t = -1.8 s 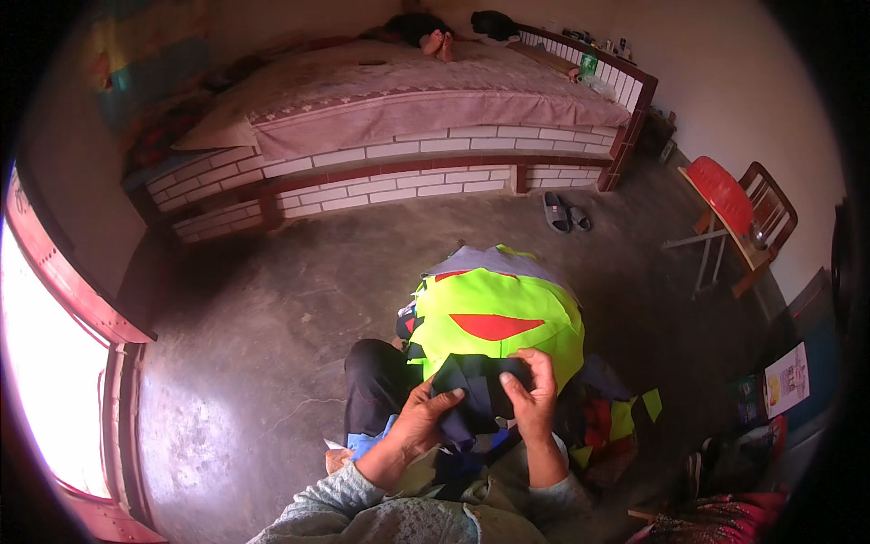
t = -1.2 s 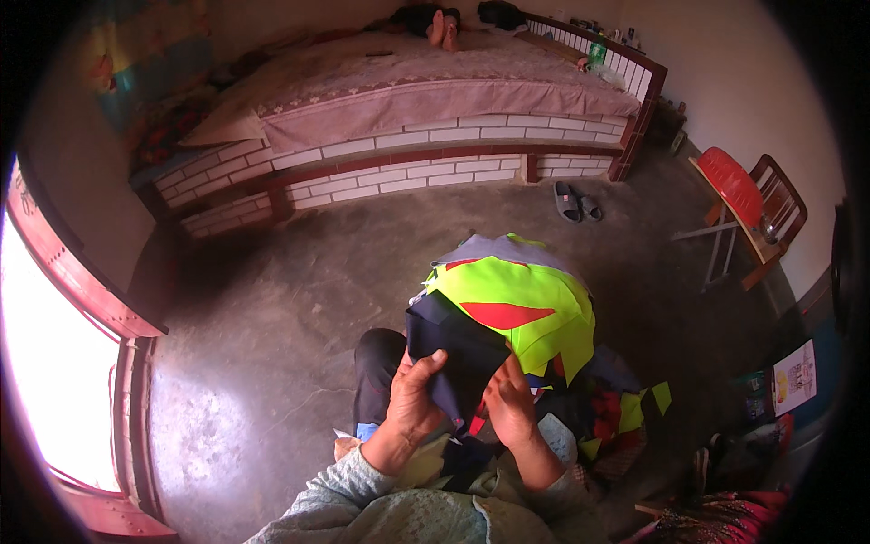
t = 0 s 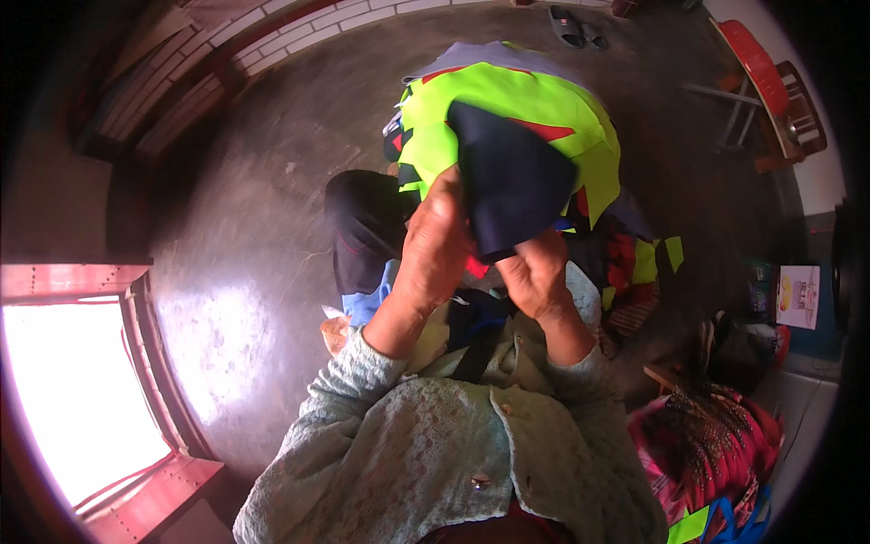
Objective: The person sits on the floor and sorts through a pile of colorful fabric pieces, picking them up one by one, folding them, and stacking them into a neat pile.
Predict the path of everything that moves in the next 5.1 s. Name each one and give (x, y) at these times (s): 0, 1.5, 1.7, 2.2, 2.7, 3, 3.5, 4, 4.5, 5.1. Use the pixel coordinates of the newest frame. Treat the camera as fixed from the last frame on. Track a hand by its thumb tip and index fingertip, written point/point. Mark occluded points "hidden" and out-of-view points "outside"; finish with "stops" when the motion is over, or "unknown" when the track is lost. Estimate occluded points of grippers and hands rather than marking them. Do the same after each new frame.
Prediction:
navy fabric piece: (510, 177) (546, 236) (560, 233) (540, 191) (510, 143) (511, 144) stops
left hand: (428, 191)/(468, 167) (495, 258)/(503, 200) (494, 254)/(503, 222) (404, 197)/(447, 175) (402, 113)/(401, 106) (421, 138)/(412, 116) (407, 116)/(413, 104) (464, 109)/(452, 83) (520, 166)/(512, 122) (418, 134)/(412, 105)
right hand: (491, 247)/(483, 214) (650, 193)/(645, 184) (658, 196)/(654, 180) (667, 176)/(674, 156) (610, 170)/(627, 154) (607, 159)/(615, 144) (623, 183)/(628, 165) (638, 162)/(674, 137) (541, 187)/(564, 139) (544, 179)/(564, 131)

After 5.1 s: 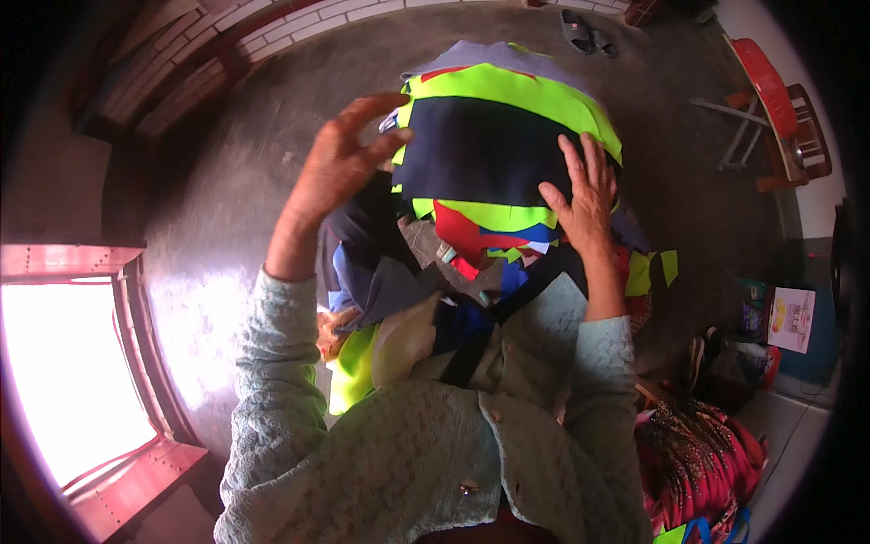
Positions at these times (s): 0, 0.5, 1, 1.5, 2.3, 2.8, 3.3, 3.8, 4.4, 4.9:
white fabric piece: (404, 340) (404, 340) (404, 340) (404, 340) (484, 286) (491, 276) (485, 306) (570, 326) (674, 347) (638, 283)
royal blue fabric piece: (465, 324) (465, 324) (465, 324) (465, 324) (465, 324) (465, 324) (380, 324) (326, 303) (441, 355) (439, 330)
lavender-grey fabric piece: hidden hidden hidden hidden hidden hidden (410, 320) (361, 310) hidden hidden
wide neon green fabric piece: (353, 370) (353, 370) (353, 370) (353, 370) (353, 370) (353, 370) (354, 372) (331, 367) (376, 388) (375, 359)
left hand: (410, 136)/(406, 105) (277, 265)/(285, 255) (316, 296)/(318, 272) (387, 309)/(390, 281) (387, 324)/(400, 298) (391, 324)/(416, 297) (381, 326)/(380, 311) (331, 291)/(336, 273) (413, 355)/(427, 338) (402, 328)/(438, 310)
right hand: (540, 187)/(564, 139) (489, 246)/(482, 228) (429, 332)/(406, 302) (415, 324)/(402, 303) (539, 243)/(531, 231) (529, 240)/(519, 227) (533, 251)/(526, 245) (702, 325)/(709, 295) (736, 321)/(741, 309) (706, 278)/(706, 259)

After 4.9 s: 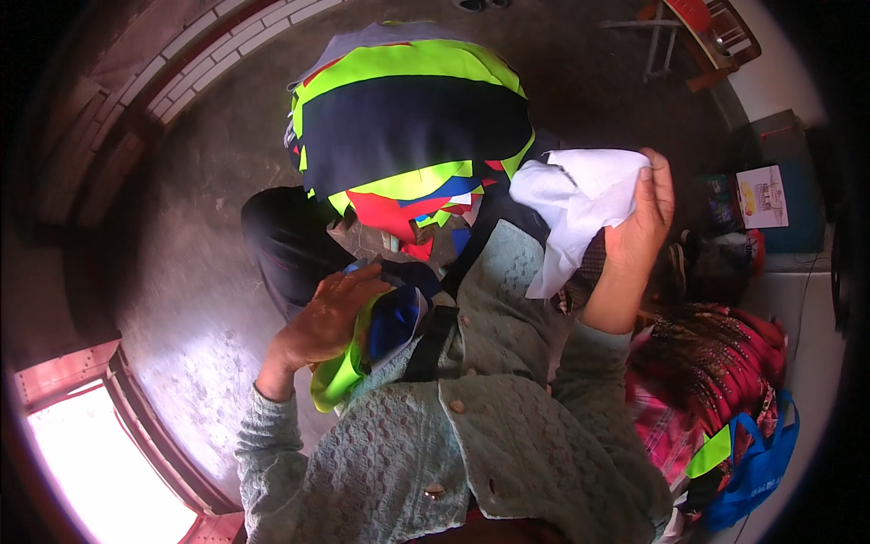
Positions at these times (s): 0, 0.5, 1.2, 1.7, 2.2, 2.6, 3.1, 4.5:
white fabric piece: (578, 201) (506, 211) (508, 174) (538, 172) (403, 114) (390, 113) (394, 121) (403, 127)
left hand: (359, 323)/(385, 295) (493, 222)/(488, 131) (419, 142)/(421, 137) (431, 215)/(446, 194) (311, 180)/(314, 171) (287, 161)/(267, 150) (325, 73)/(305, 68) (328, 144)/(315, 112)
right hand: (644, 169)/(638, 151) (502, 174)/(499, 158) (619, 201)/(622, 185) (647, 119)/(642, 103) (499, 99)/(511, 60) (458, 123)/(472, 73) (453, 128)/(461, 85) (457, 126)/(465, 81)

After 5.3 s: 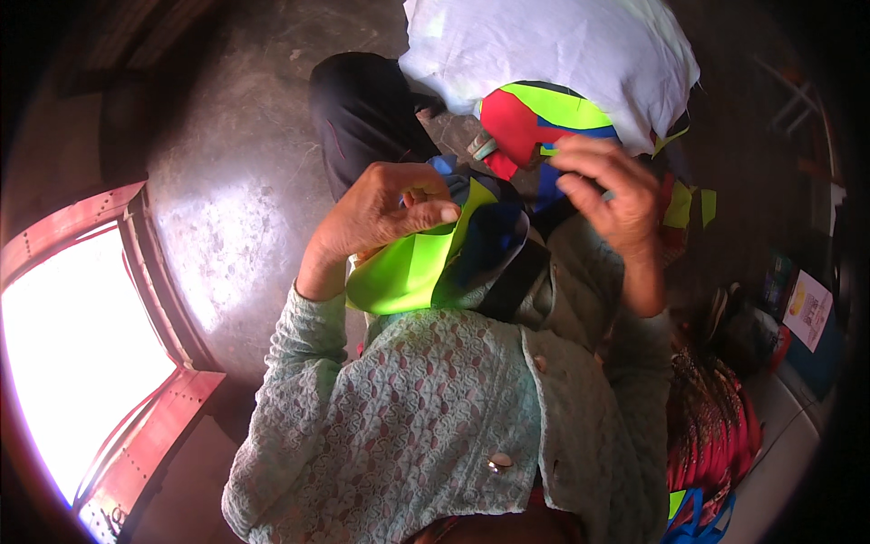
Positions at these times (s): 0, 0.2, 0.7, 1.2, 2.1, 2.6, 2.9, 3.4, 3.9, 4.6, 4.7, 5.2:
royal blue fabric piece: (492, 238) (492, 238) (503, 197) (571, 151) (538, 161) (486, 119) (481, 126) (666, 65) (661, 50) (670, 22) (663, 24) (678, 21)
lavender-grey fabric piece: hidden hidden (516, 246) (554, 221) (538, 215) (514, 195) (512, 196) (502, 182) (517, 194) (512, 192) (510, 191) (518, 192)
left hand: (455, 216)/(440, 208) (473, 237)/(449, 216) (447, 232)/(433, 224) (461, 209)/(456, 169) (510, 164)/(518, 158) (451, 91)/(454, 112) (436, 65)/(440, 86) outside (651, 11)/outside outside outside (646, 55)/(661, 30)
right hand: (564, 178)/(563, 156) (508, 226)/(502, 197) (557, 181)/(552, 171) (633, 167)/(602, 136) (565, 219)/(539, 154) (558, 216)/(537, 154) (548, 219)/(523, 161) (537, 215)/(525, 164) (550, 212)/(534, 155) (539, 204)/(524, 154) (539, 205)/(525, 153) (544, 201)/(532, 154)

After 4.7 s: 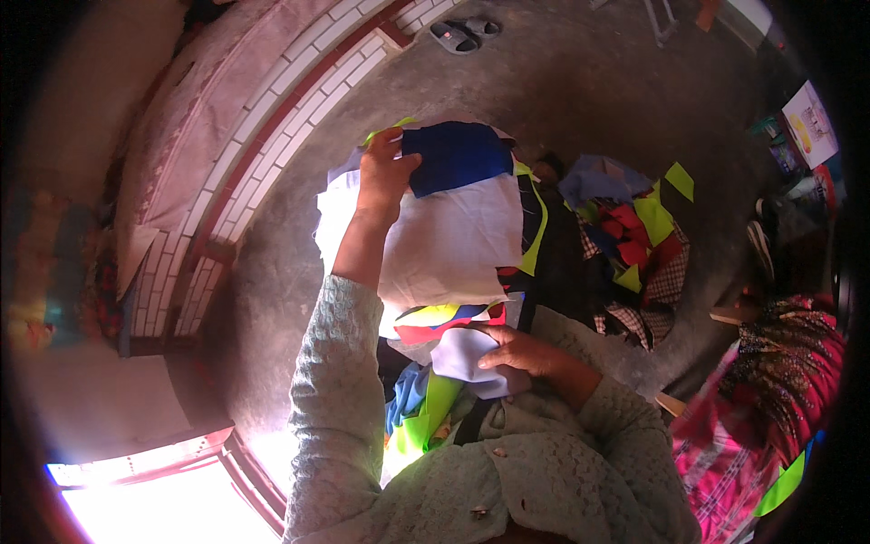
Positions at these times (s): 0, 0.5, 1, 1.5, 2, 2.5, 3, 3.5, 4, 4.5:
lavender-grey fabric piece: (470, 360) (477, 357) (482, 352) (485, 363) (505, 294) (474, 199) stops
left hand: (420, 156)/(406, 130) (471, 195)/(464, 158) (414, 287)/(417, 267) (471, 379)/(465, 343) (496, 295)/(489, 283) (444, 215)/(426, 184) (474, 234)/(457, 187) (397, 281)/(380, 243) (351, 387)/(351, 373) (401, 441)/(395, 416)
right hand: (481, 365)/(458, 332) (485, 360)/(464, 328) (495, 354)/(475, 325) (499, 373)/(470, 336) (482, 341)/(467, 339) (483, 336)/(465, 333) (484, 334)/(466, 333) (492, 325)/(468, 332) (472, 369)/(456, 352) (464, 404)/(432, 399)

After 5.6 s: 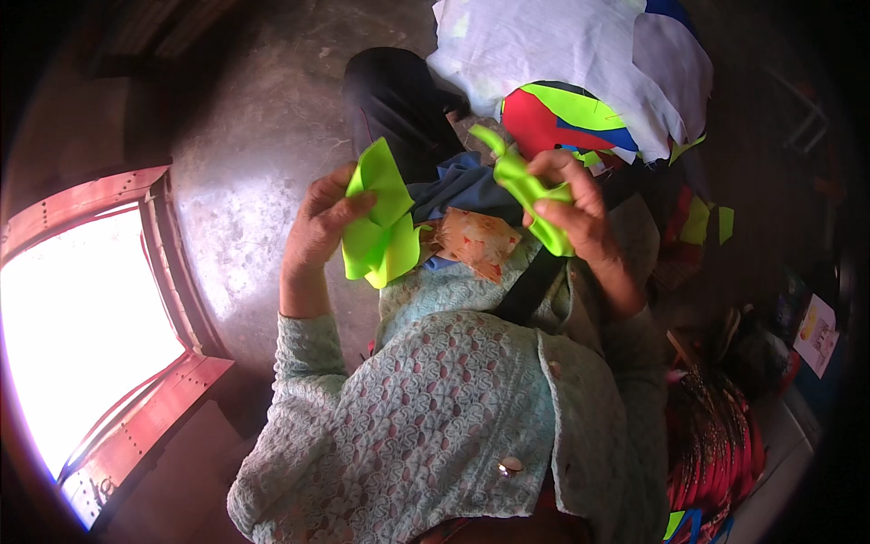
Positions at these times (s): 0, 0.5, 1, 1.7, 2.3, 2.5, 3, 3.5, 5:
wide neon green fabric piece: (378, 218) (282, 126) outside (591, 82) stops
narrow neon green fabric piece: (530, 193) (469, 219) (463, 219) (461, 222) (500, 212) (521, 197) (554, 187) (542, 190) (497, 196)
orange floral fabric piece: (469, 241) (469, 241) (469, 241) (469, 241) (469, 241) (469, 241) (474, 215) (325, 87) (660, 6)
left hand: (369, 197)/(384, 178) (216, 119)/(225, 89) outside (518, 29)/(501, 5) (390, 105)/(389, 97) (424, 191)/(428, 164) (442, 220)/(442, 196) (222, 66)/(258, 32) (611, 18)/outside
right hand: (543, 205)/(529, 167) (482, 250)/(470, 201) (480, 252)/(460, 204) (479, 252)/(460, 205) (496, 225)/(485, 207) (514, 203)/(505, 187) (547, 184)/(530, 170) (535, 179)/(522, 179) (490, 208)/(475, 182)

